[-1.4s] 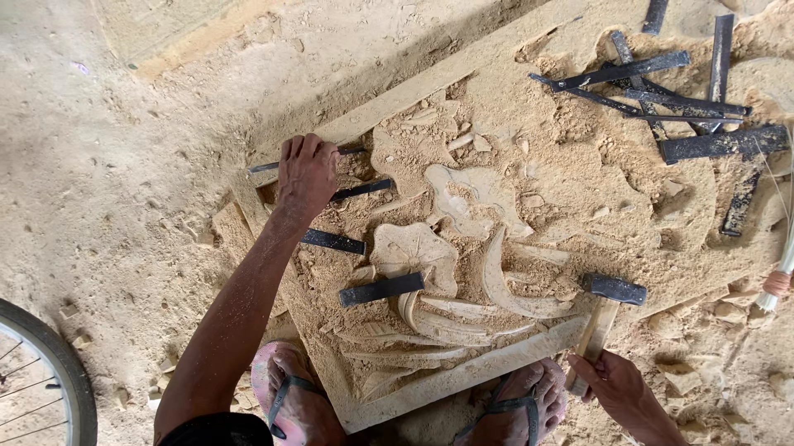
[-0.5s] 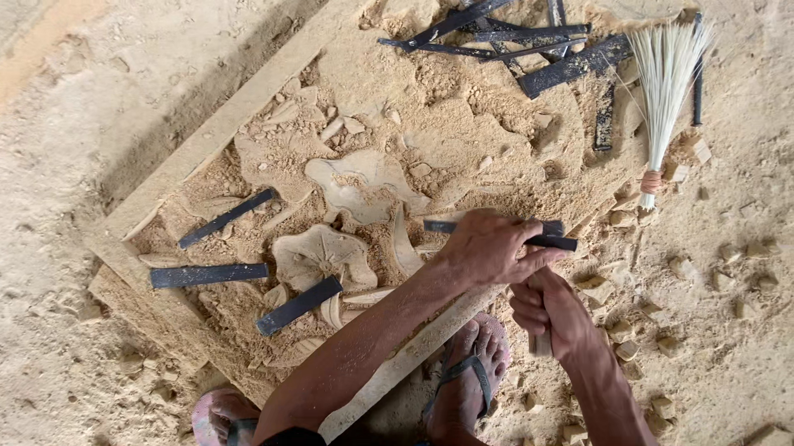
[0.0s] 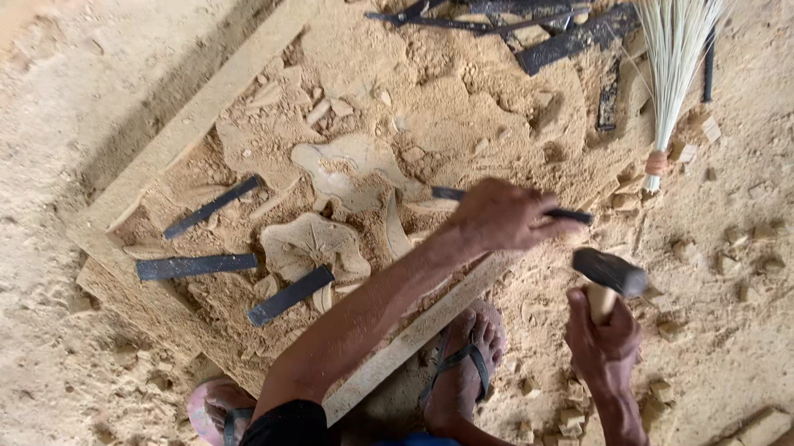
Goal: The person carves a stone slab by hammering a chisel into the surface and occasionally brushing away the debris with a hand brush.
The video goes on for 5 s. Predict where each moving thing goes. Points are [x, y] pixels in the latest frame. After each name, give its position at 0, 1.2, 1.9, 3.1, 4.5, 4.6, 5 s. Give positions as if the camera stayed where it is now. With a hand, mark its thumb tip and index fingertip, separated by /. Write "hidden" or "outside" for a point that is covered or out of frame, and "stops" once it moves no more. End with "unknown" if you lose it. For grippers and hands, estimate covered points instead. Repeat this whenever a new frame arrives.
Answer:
flat black steel chisel: [511, 204] [506, 199] [498, 189] [489, 206] [486, 203] stops
hammer with wooden handle: [603, 300] [554, 296] [611, 237] [596, 251] [602, 257] [631, 268] [584, 253]
left hand: [572, 240]/[554, 215] [564, 230]/[545, 206] [555, 208]/[528, 196] [545, 228]/[517, 219] [538, 235]/[519, 207] [541, 237]/[514, 218] [540, 228]/[519, 205]
right hand: [574, 300]/[573, 310] [540, 301]/[542, 326] [620, 245]/[577, 260] [597, 249]/[571, 287] [607, 261]/[570, 285] [652, 273]/[601, 281] [596, 247]/[553, 274]

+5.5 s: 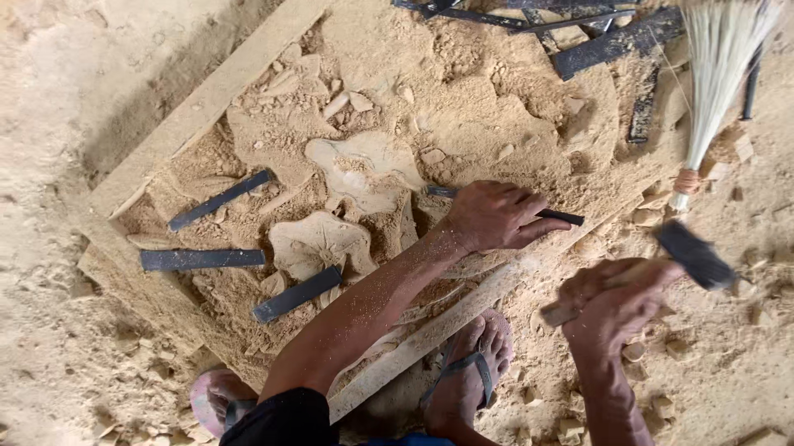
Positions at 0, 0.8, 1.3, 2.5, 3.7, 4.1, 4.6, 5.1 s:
flat black steel chisel: [506, 204] [506, 211] [495, 213] [489, 214] [490, 222] [474, 224] [473, 215] [570, 211]
hammer with wooden handle: [645, 275] [647, 301] [593, 278] [613, 282] [595, 307] [579, 304] [599, 291] [621, 284]
left hand: [561, 238]/[537, 208] [559, 253]/[542, 221] [544, 249]/[531, 223] [534, 259]/[521, 231] [534, 263]/[536, 234] [527, 271]/[495, 245] [532, 254]/[504, 237] [624, 221]/[648, 195]
right hand: [655, 268]/[610, 278] [669, 301]/[611, 314] [593, 280]/[560, 306] [627, 281]/[571, 292] [597, 296]/[563, 306] [571, 303]/[545, 327] [576, 291]/[564, 304] [585, 275]/[572, 316]

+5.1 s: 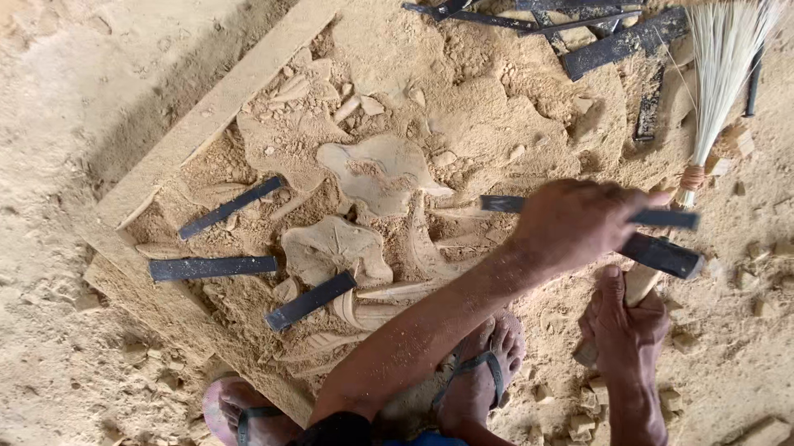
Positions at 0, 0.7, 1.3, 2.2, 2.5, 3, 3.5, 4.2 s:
flat black steel chisel: [588, 211] [541, 187] [533, 178] [523, 189] [520, 189] [529, 212] [517, 191] [510, 197]
hammer with wooden handle: [641, 282] [713, 258] [676, 197] [678, 208] [678, 212] [657, 241] [642, 233] [673, 236]
left hand: [643, 220]/[668, 194] [607, 181]/[593, 171] [594, 169]/[580, 158] [589, 191]/[569, 180] [586, 197]/[571, 179] [578, 210]/[587, 186] [582, 195]/[560, 189] [576, 210]/[559, 191]
right hand: [604, 274]/[593, 315] [726, 256]/[669, 275] [687, 191]/[645, 238] [688, 198]/[643, 240] [687, 207]/[638, 241] [653, 229]/[632, 282] [634, 232]/[611, 268] [684, 236]/[632, 259]

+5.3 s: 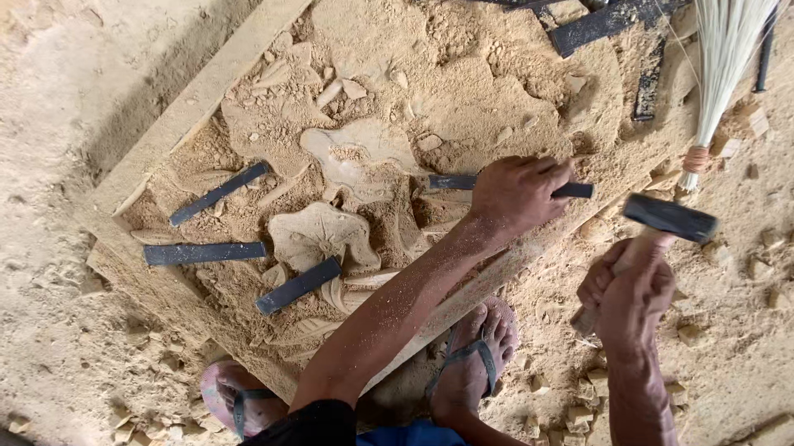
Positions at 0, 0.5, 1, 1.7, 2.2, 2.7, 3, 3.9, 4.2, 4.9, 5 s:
flat black steel chisel: [510, 186] [497, 186] [498, 203] [328, 208] [274, 218] [276, 214] [266, 221] [292, 240] [295, 235] [301, 216] [303, 216]
hammer with wooden handle: [645, 245] [609, 229] [612, 233] [639, 320] stops
white straw hand brush: [722, 77] [722, 77] [722, 77] [736, 63] [745, 40] [756, 12] outside [447, 254] [446, 231] [466, 234] [475, 208]
left hand: [577, 196]/[576, 160] [551, 196]/[546, 181] [554, 203]/[547, 199] [341, 189]/[340, 232] [251, 212]/[283, 213] [260, 196]/[277, 195] [245, 209]/[266, 215] [282, 222]/[284, 210] [284, 213]/[290, 201] [298, 209]/[303, 200] [305, 209]/[311, 204]
right hand: [653, 241]/[610, 269] [627, 226]/[579, 259] [623, 233]/[583, 274] [701, 165]/[709, 172] unknown

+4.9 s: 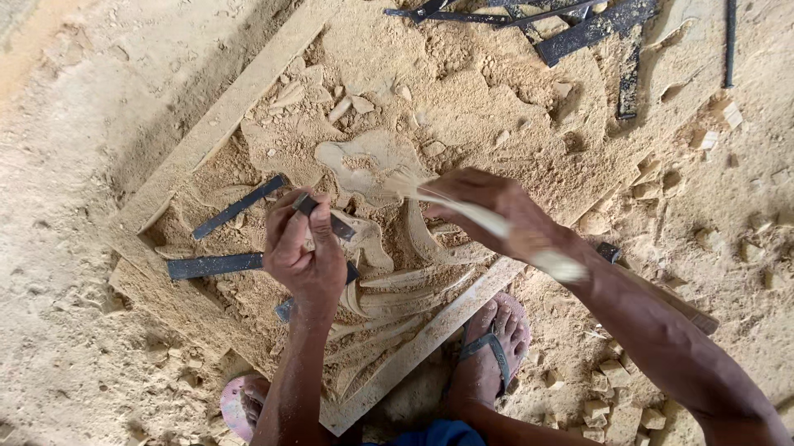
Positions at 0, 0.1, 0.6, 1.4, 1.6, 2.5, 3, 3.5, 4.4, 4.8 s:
flat black steel chisel: [324, 217] [326, 217] [329, 231] [423, 228] [431, 224] [450, 226] [435, 227] [426, 237] [526, 205] [509, 153]
hammer with wooden handle: [658, 292] [658, 292] [630, 289] [665, 283] [622, 276] [507, 261] [503, 253] [467, 285] [649, 246] [620, 207]
white straw hand brush: [478, 218] [482, 198] [697, 189] stops
left hand: [321, 210]/[326, 203] [328, 210]/[333, 206] [326, 227]/[335, 223] [416, 220]/[419, 258] [426, 214]/[428, 250] [428, 237]/[440, 256] [436, 243]/[440, 240] [416, 267]/[413, 258] [595, 202]/[568, 212] [574, 142]/[555, 123]
right hand: [439, 221]/[436, 209] [476, 194]/[473, 191] [625, 309]/[635, 293] [630, 287]/[644, 311] [598, 289]/[604, 295] [488, 322]/[484, 270] [504, 224]/[454, 256] [491, 279]/[478, 268] [642, 232]/[619, 263] [628, 195]/[599, 223]

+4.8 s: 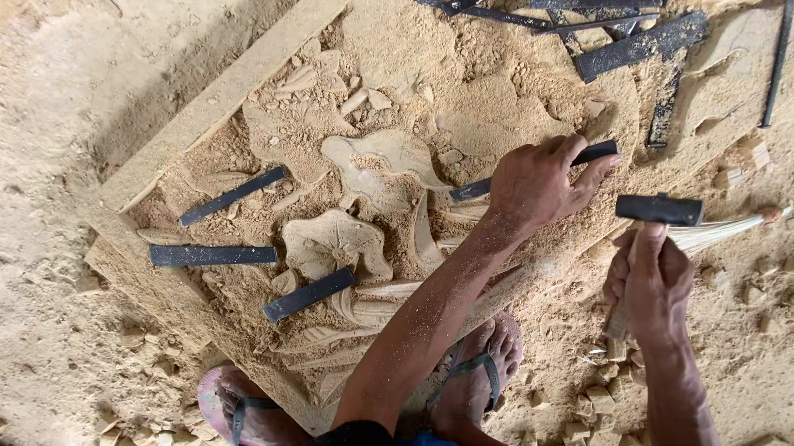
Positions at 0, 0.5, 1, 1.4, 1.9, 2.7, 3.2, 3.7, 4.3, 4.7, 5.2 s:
flat black steel chisel: [533, 171] [520, 167] [515, 167] [518, 150] [509, 154] [532, 190] [526, 195] [521, 199] [516, 212] [534, 204] [519, 216]
hammer with wooden handle: [645, 245] [661, 159] [655, 147] [670, 133] [635, 138] [656, 223] [656, 237] [650, 246] [611, 262] [676, 277] [627, 264]
left hand: [608, 170]/[588, 145] [588, 165]/[570, 147] [577, 156]/[561, 145] [581, 135]/[570, 112] [571, 140]/[555, 128] [599, 204]/[579, 194] [593, 213]/[567, 206] [584, 222]/[563, 213] [579, 238]/[558, 227] [605, 235]/[579, 213] [594, 246]/[572, 229]
right hand: [656, 235]/[618, 258] [657, 150]/[628, 182] [646, 130]/[622, 173] [679, 103]/[633, 152] [634, 120]/[609, 173] [681, 212]/[629, 241] [668, 230]/[619, 250] [661, 238]/[607, 256] [633, 251]/[588, 274] [707, 273]/[640, 285] [635, 259]/[599, 281]

